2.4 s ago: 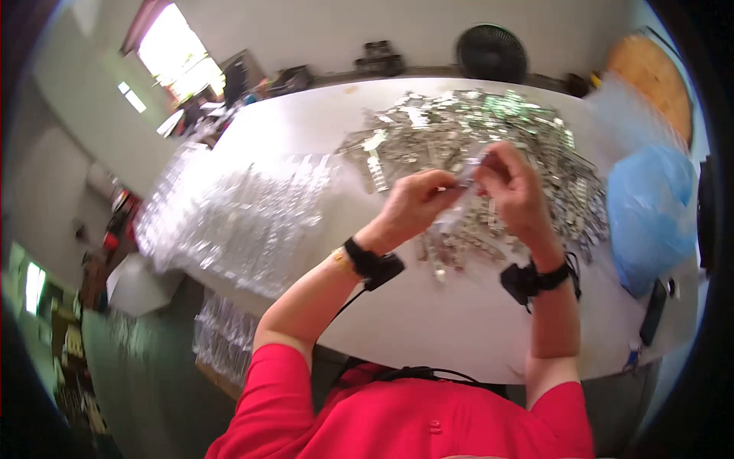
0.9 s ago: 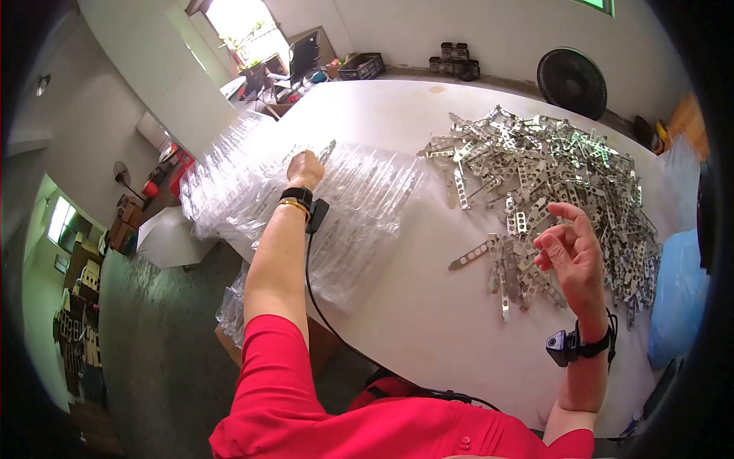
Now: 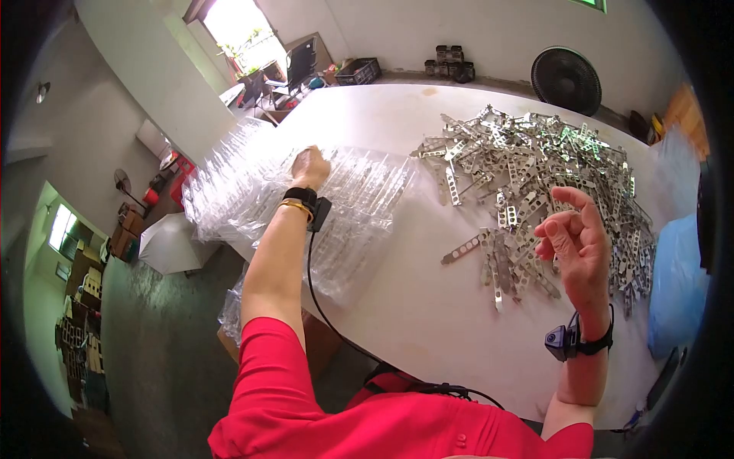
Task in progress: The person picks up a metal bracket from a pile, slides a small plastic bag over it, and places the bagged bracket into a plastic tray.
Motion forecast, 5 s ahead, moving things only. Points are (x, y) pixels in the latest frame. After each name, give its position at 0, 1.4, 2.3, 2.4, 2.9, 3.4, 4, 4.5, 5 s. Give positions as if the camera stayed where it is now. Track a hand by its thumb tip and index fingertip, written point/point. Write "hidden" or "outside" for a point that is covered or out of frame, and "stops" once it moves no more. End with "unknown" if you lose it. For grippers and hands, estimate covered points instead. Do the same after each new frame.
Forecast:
left hand: (321, 160)/(320, 158) (526, 386)/(531, 378) (485, 227)/(480, 225) (481, 230)/(475, 229) (481, 227)/(480, 226) (470, 226)/(472, 224) (490, 223)/(493, 223) (506, 211)/(509, 209) (481, 233)/(481, 225)

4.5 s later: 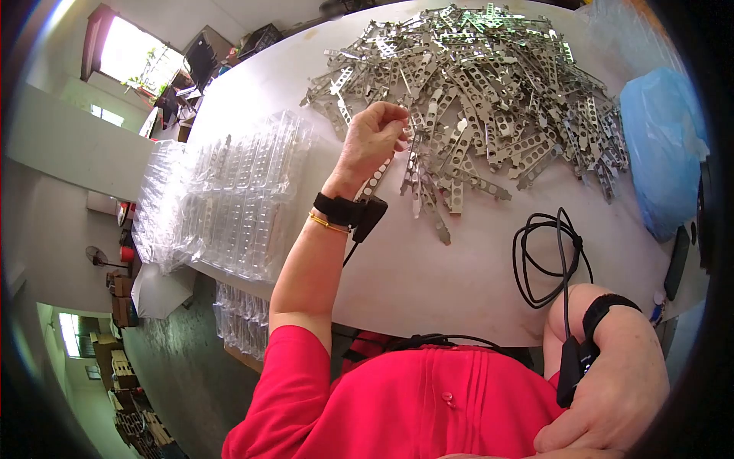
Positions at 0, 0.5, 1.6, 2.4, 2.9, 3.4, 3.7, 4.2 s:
perforated metal bracket: (377, 176) hidden (380, 155) (354, 146) (343, 138) (336, 143) (340, 144) (335, 134)
left hand: (402, 122)/(406, 119) (389, 155)/(388, 147) (387, 144)/(397, 141) (424, 167)/(436, 172) (414, 164)/(426, 173) (409, 164)/(421, 173) (411, 164)/(431, 172) (406, 156)/(413, 164)
right hand: (619, 433)/(591, 440) (598, 458)/(597, 452) (598, 431)/(579, 423) (422, 139)/(428, 141) (422, 133)/(431, 143) (423, 130)/(428, 143) (423, 127)/(424, 138) (426, 124)/(419, 133)

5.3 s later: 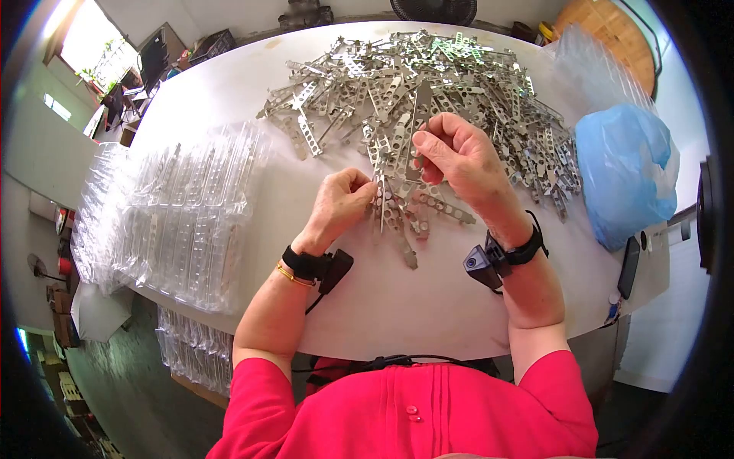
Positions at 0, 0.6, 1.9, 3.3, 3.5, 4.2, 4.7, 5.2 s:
perforated metal bracket: (420, 129) (412, 143) (402, 160) (396, 165) (402, 161) (401, 164) (405, 180) (404, 180)
perforated metal bracket: (382, 201) (372, 180) (374, 180) (384, 191) (385, 201) (379, 187) (378, 195) (374, 192)
left hand: (376, 184)/(370, 191) (366, 172)/(370, 177) (372, 178)/(368, 159) (385, 188)/(386, 173) (388, 194)/(393, 188) (371, 179)/(379, 178) (365, 176)/(366, 178) (359, 173)/(364, 177)
right hand: (418, 135)/(420, 144) (411, 143)/(414, 152) (402, 159)/(408, 168) (398, 165)/(406, 165) (401, 159)/(409, 160) (401, 158)/(406, 165) stops

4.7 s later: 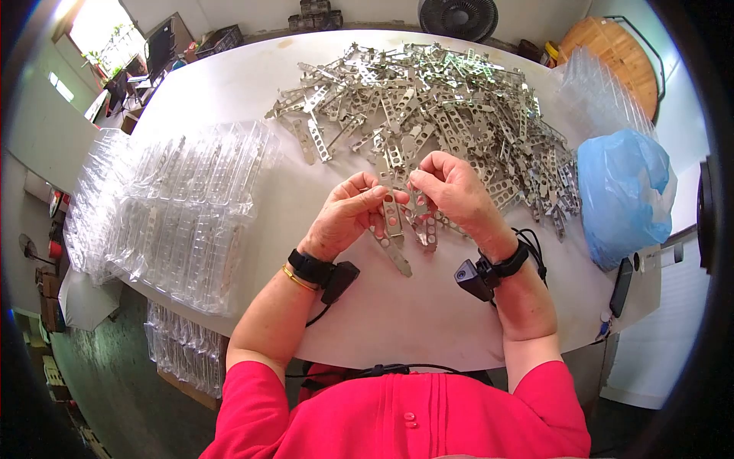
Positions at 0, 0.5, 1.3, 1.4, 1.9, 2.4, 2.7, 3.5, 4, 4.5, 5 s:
perforated metal bracket: (390, 207) (385, 203) (386, 198) (386, 198) (386, 197) (387, 198) (382, 194) (379, 198) (379, 196) stops
left hand: (378, 187)/(379, 189) (373, 182)/(376, 187) (382, 190)/(372, 179) (382, 191)/(373, 177) (383, 190)/(372, 175) (379, 188)/(372, 173) (374, 184)/(373, 177) (370, 183)/(372, 185) (371, 185)/(371, 186) (374, 183)/(368, 179) (375, 183)/(369, 178)
right hand: (413, 174)/(418, 180) (412, 176)/(416, 182) (411, 176)/(414, 181) (411, 176)/(414, 181) (411, 176)/(414, 182) (406, 179)/(411, 184) (404, 182)/(409, 189) stops

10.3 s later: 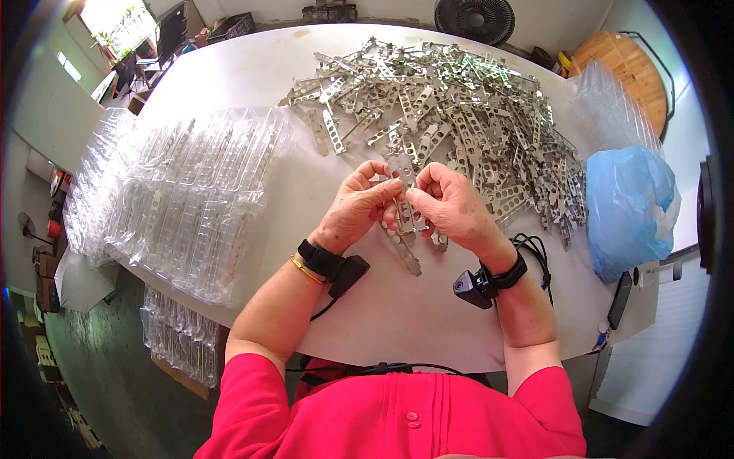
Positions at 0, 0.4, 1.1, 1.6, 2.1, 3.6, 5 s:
left hand: (393, 180)/(392, 173) (393, 181)/(392, 173) (379, 169)/(387, 175) (388, 177)/(401, 180) (391, 179)/(401, 183) stops

